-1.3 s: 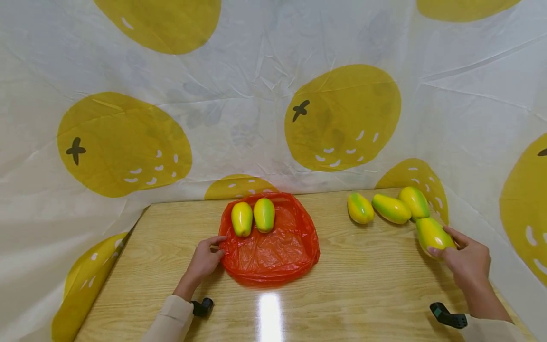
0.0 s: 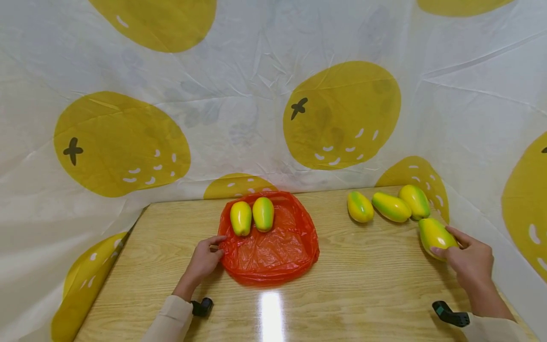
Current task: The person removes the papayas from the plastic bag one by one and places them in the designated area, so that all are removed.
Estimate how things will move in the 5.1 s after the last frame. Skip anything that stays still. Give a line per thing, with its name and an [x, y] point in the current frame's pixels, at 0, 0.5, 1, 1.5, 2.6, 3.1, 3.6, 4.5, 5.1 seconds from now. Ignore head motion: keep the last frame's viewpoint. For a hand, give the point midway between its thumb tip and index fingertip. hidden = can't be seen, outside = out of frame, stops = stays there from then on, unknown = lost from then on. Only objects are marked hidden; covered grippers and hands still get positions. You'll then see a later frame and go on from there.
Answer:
right hand: [452, 237] [453, 237] [450, 236] [447, 236] [419, 224] [390, 221] [372, 220] [350, 222] [335, 223]

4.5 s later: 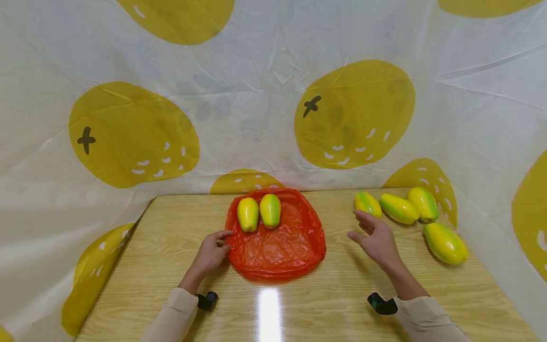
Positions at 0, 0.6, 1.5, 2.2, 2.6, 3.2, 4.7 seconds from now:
yellow-green papaya: [270, 210] [270, 210] [270, 210] [270, 210] [270, 210] [270, 209] [286, 215]
right hand: [358, 222] [343, 222] [314, 221] [287, 212] [280, 206] [272, 204] [290, 211]

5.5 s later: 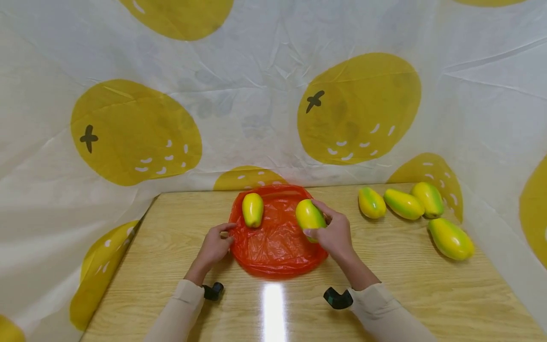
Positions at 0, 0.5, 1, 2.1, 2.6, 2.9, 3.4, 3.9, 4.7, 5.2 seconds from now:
yellow-green papaya: [311, 219] [330, 221] [349, 224] [379, 229] [392, 230] [397, 229] [406, 229] [408, 228] stops
right hand: [315, 215] [334, 218] [353, 222] [383, 225] [397, 227] [403, 226] [411, 225] [413, 225] stops

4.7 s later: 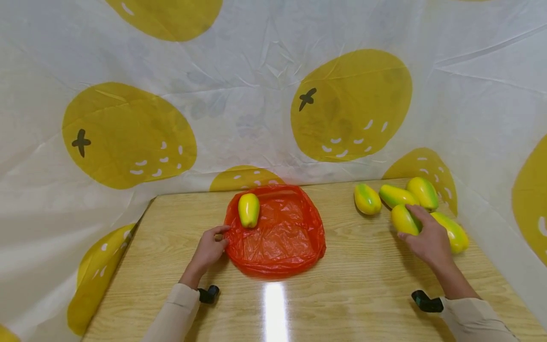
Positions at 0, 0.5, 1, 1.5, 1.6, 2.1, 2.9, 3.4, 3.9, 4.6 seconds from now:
yellow-green papaya: [407, 223] [406, 224] [407, 223] [408, 226] [408, 226] [408, 228] [413, 230] stops
right hand: [411, 219] [410, 220] [411, 220] [412, 222] [412, 223] [411, 224] [411, 224] [384, 215] [350, 213] [308, 213]

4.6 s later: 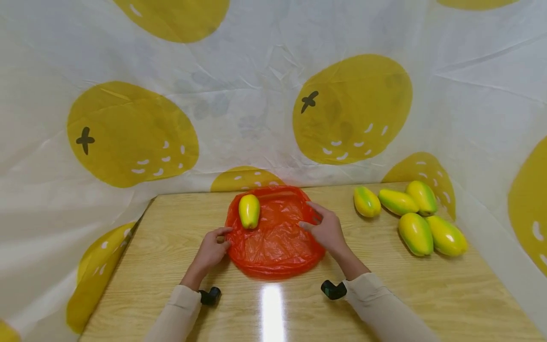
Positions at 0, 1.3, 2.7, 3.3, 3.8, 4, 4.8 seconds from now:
yellow papaya: [250, 211] [250, 211] [250, 212] [259, 214] [272, 215] [279, 217] [302, 219]
right hand: [309, 214] [269, 206] [255, 208] [266, 210] [278, 212] [284, 213] [308, 218]

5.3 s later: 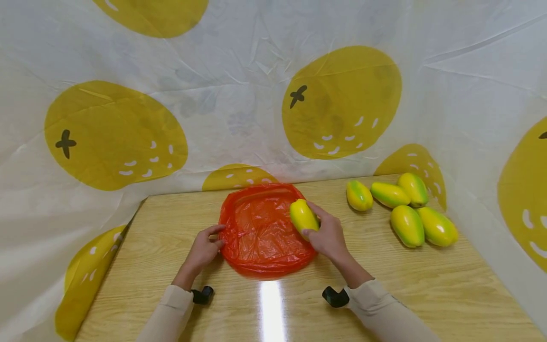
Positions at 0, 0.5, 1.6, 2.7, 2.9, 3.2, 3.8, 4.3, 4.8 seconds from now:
yellow papaya: [304, 219] [315, 220] [342, 221] [360, 224] [363, 225] [366, 226] [370, 225] stops
right hand: [312, 216] [323, 218] [351, 220] [370, 224] [372, 224] [376, 225] [380, 224] stops

